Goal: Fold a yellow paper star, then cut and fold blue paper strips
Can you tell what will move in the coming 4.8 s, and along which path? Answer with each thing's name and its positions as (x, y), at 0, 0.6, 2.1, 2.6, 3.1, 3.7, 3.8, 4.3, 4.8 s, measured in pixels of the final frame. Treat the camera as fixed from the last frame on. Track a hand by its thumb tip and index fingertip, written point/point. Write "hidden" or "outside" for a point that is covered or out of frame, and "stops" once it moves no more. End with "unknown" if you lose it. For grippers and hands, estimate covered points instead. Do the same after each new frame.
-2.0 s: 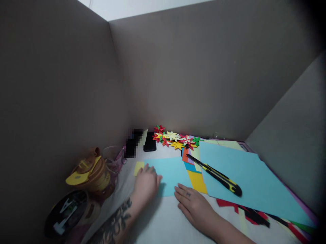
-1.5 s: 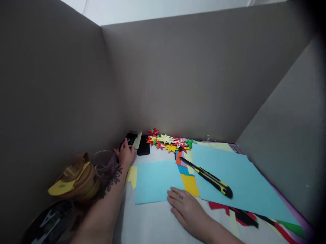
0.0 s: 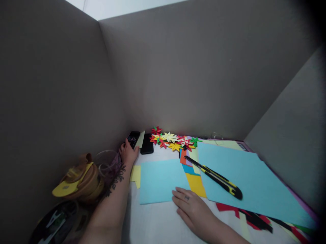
left hand: (137, 146)/(126, 139) (136, 146)/(124, 140) (131, 151)/(126, 143) (130, 150)/(125, 145) (137, 143)/(129, 138) (174, 212)/(173, 193) (175, 220)/(170, 196) (165, 229)/(159, 204) (136, 156)/(130, 150)

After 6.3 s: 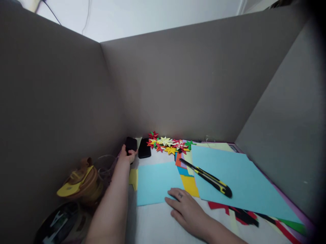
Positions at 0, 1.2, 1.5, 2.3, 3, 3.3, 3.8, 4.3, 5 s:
light blue folded paper sheet: (158, 183) (161, 181) (161, 181) (170, 176) (172, 170) (176, 188) (174, 186) (174, 187) (172, 182)
right hand: (174, 213)/(165, 201) (181, 198)/(185, 201) (180, 217)/(176, 205) (187, 183)/(181, 181) (183, 189)/(190, 186) (167, 222)/(163, 210) (174, 238)/(172, 200) (175, 231)/(174, 201) (174, 235)/(175, 205)

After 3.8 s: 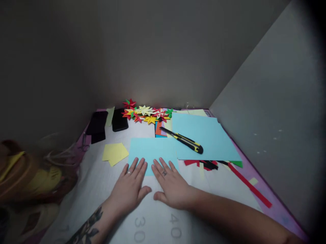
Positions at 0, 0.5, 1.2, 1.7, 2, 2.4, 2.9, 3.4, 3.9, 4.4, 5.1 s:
light blue folded paper sheet: (153, 155) (154, 155) (151, 152) (132, 145) (137, 157) (140, 160) (141, 160) (140, 157) stops
left hand: (149, 188)/(149, 165) (145, 184)/(147, 165) (137, 171)/(132, 163) (142, 166)/(149, 150) (140, 176)/(147, 164) (120, 184)/(134, 171) (118, 170)/(116, 176) (119, 165)/(114, 159) (120, 164)/(111, 158) stops
right hand: (153, 197)/(151, 167) (154, 192)/(153, 168) (153, 195)/(154, 171) (162, 184)/(151, 175) (162, 167)/(152, 161) (162, 170)/(152, 164) (162, 157)/(164, 162) (162, 154)/(162, 148) (163, 155)/(162, 149) stops

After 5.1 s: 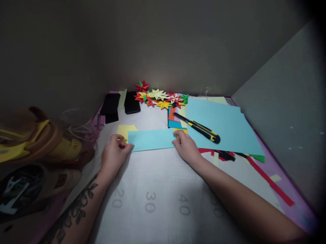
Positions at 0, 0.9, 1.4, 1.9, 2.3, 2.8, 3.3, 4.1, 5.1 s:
left hand: (131, 145)/(124, 139) (131, 144)/(123, 142) (131, 145)/(123, 142) (131, 146)/(136, 140) (137, 151)/(151, 150) (137, 150)/(153, 149) (125, 157)/(140, 151) (160, 147)/(158, 133) (145, 139)/(146, 135)
right hand: (175, 141)/(174, 136) (175, 141)/(173, 136) (175, 140)/(173, 136) (174, 141)/(172, 137) (174, 141)/(172, 136) (168, 147)/(163, 141) (170, 156)/(168, 147) (176, 156)/(176, 146) (158, 137)/(158, 132)

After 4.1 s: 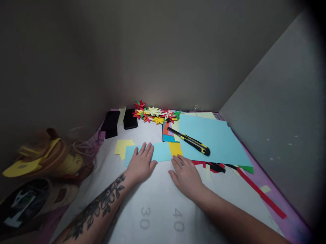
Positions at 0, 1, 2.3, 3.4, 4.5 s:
left hand: (155, 160)/(154, 147) (142, 153)/(142, 149) (143, 154)/(141, 148) (145, 158)/(149, 157) (127, 165)/(127, 156)
right hand: (171, 168)/(170, 159) (154, 151)/(154, 146) (155, 147)/(156, 148) (154, 168)/(149, 160) (170, 169)/(169, 162)

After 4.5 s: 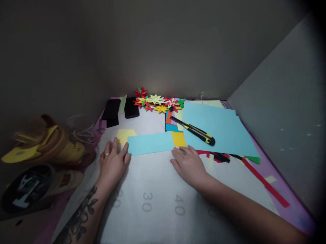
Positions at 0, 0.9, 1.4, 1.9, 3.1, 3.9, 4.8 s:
light blue folded paper sheet: (151, 143) (149, 142) (149, 142) (153, 142) (157, 135) (178, 146) (155, 151)
left hand: (128, 154)/(128, 146) (123, 185)/(131, 173) unknown
right hand: (172, 158)/(171, 152) (164, 157)/(169, 140) unknown

